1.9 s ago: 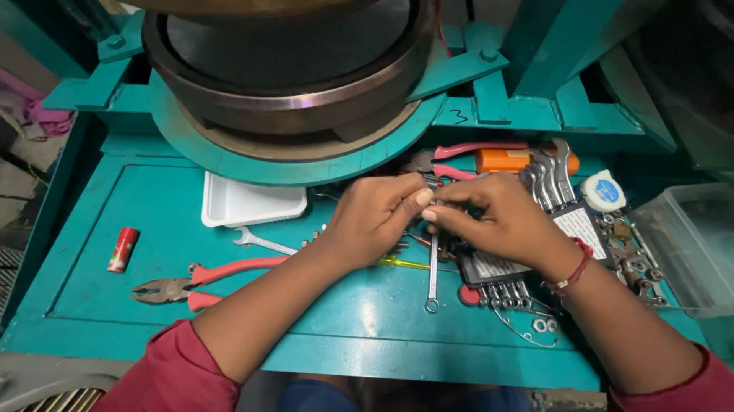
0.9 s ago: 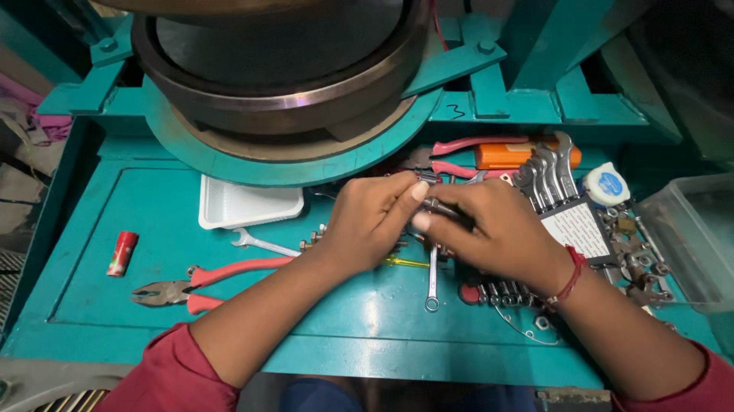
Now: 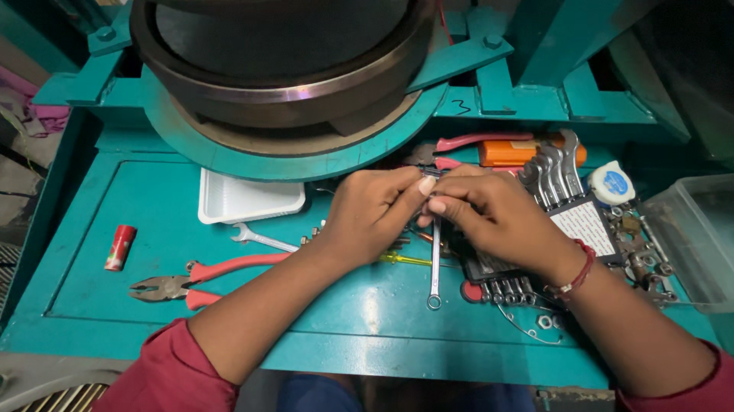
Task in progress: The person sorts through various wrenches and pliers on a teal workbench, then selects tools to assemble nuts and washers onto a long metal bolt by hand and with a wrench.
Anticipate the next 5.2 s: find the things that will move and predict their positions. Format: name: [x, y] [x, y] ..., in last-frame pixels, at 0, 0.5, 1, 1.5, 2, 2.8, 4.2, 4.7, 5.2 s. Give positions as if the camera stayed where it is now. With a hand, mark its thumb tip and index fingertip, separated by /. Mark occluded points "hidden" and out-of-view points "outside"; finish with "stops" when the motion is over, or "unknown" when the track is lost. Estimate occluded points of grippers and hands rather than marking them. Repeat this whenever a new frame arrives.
long metal bolt with nut: [437, 197] [440, 203] [437, 202] [441, 209] [440, 202] [435, 197] [440, 177] [434, 187] [431, 186]
left hand: [427, 183]/[418, 202] [430, 180]/[424, 204] [428, 178]/[421, 198] [429, 186]/[417, 211] [431, 182]/[417, 207] [426, 180]/[406, 212] [406, 160]/[424, 180] [426, 193]/[434, 173] [428, 198]/[448, 180]
right hand: [433, 208]/[427, 215] [433, 213]/[443, 189] [430, 212]/[434, 192] [430, 218]/[444, 202] [434, 214]/[455, 203] [438, 212]/[436, 188] [447, 192]/[453, 184] [443, 208]/[454, 181] [452, 199]/[448, 209]

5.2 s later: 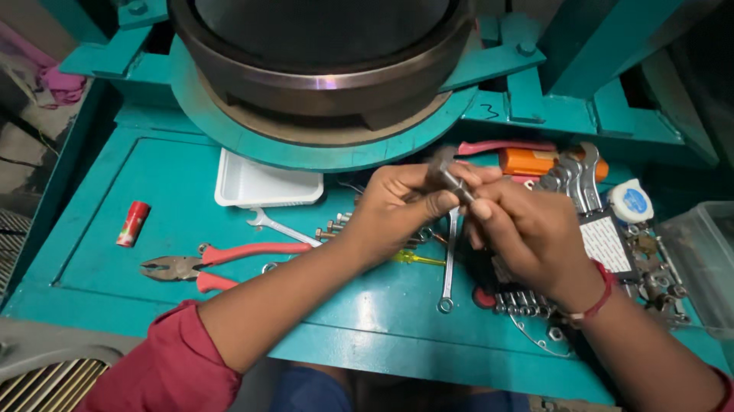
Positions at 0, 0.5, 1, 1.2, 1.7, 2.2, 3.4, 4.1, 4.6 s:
long metal bolt with nut: [458, 188] [457, 185] [454, 183] [453, 177] [454, 175] [466, 174] [466, 171] [457, 162] [466, 164]
left hand: [456, 199]/[476, 183] [450, 194]/[471, 177] [443, 180]/[464, 177] [437, 172]/[460, 165] [443, 169]/[465, 168] [454, 166]/[477, 153] [451, 166]/[469, 162] [452, 161]/[470, 164] [452, 157]/[475, 156]
right hand: [477, 202]/[471, 212] [467, 207]/[475, 190] [469, 220]/[461, 176] [463, 203]/[474, 176] [468, 204]/[459, 166] [481, 175]/[463, 176] [472, 190]/[486, 172] [476, 188]/[457, 177] [478, 179]/[464, 172]

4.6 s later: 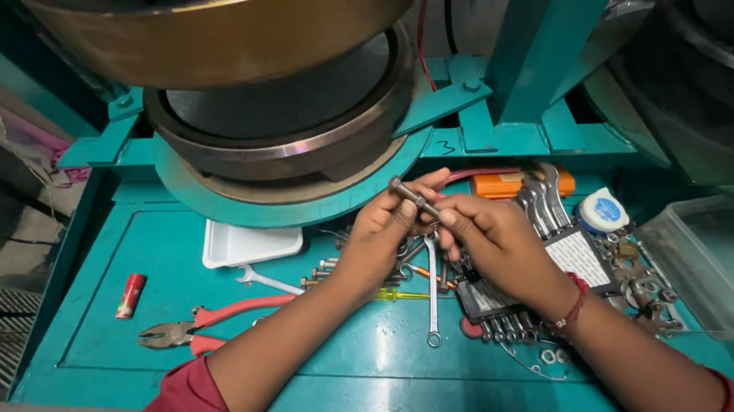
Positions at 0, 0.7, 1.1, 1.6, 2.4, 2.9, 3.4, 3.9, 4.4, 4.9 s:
left hand: [411, 202]/[434, 198] [418, 207]/[438, 198] [423, 213]/[441, 195] [424, 209]/[441, 186] [424, 216]/[427, 212] [426, 219]/[428, 209] [416, 213]/[420, 200] [421, 217]/[422, 207] [422, 224]/[426, 209] [420, 227]/[428, 210]
right hand: [439, 219]/[428, 212] [448, 218]/[431, 207] [439, 229]/[450, 213] [436, 232]/[445, 216] [445, 227]/[451, 217] [450, 218]/[449, 223] [445, 227]/[455, 219] [441, 232]/[447, 212] [448, 225]/[442, 225] [439, 230]/[431, 217]

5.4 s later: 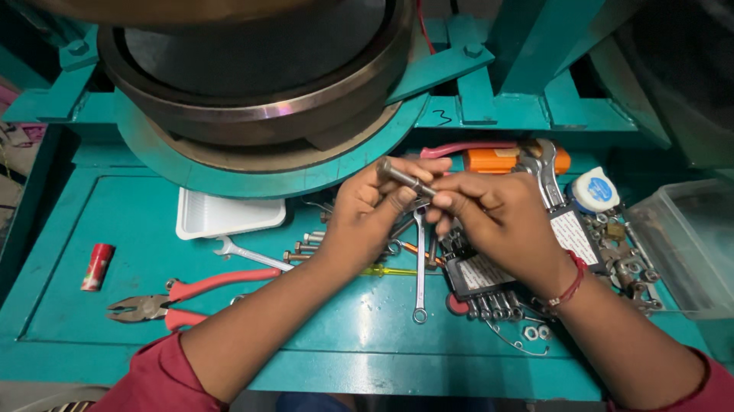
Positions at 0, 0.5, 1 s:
long metal bolt with nut: [419, 187] [423, 185] [422, 213]
left hand: [417, 192]/[428, 179] [419, 192]/[432, 178] [428, 211]/[437, 197]
right hand: [439, 197]/[430, 199] [423, 213]/[425, 178] [441, 206]/[436, 176]

